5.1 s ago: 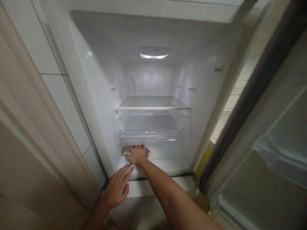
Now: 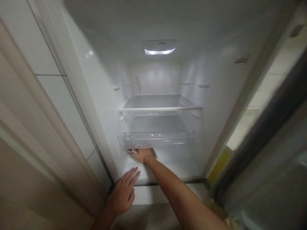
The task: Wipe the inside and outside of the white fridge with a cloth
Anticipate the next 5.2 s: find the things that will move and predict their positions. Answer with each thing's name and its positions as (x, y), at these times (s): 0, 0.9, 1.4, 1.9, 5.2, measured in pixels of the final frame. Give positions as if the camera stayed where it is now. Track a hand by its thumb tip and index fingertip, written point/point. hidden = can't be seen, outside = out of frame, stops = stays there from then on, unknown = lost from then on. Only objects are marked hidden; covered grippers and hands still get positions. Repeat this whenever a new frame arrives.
brown and beige cleaning cloth: (144, 153) hidden hidden (151, 153) (157, 154)
left hand: (130, 187)/(140, 171) (132, 187)/(141, 172) (131, 189)/(140, 172) (130, 187)/(140, 171) (147, 169)/(144, 152)

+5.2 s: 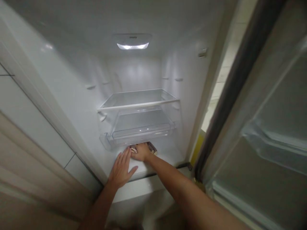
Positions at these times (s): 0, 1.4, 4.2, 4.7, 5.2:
brown and beige cleaning cloth: (145, 149) outside outside outside outside
left hand: (135, 165)/(132, 150) (56, 45)/(6, 7) outside unknown
right hand: (130, 156)/(133, 151) (151, 171)/(152, 157) (150, 169)/(149, 156) unknown

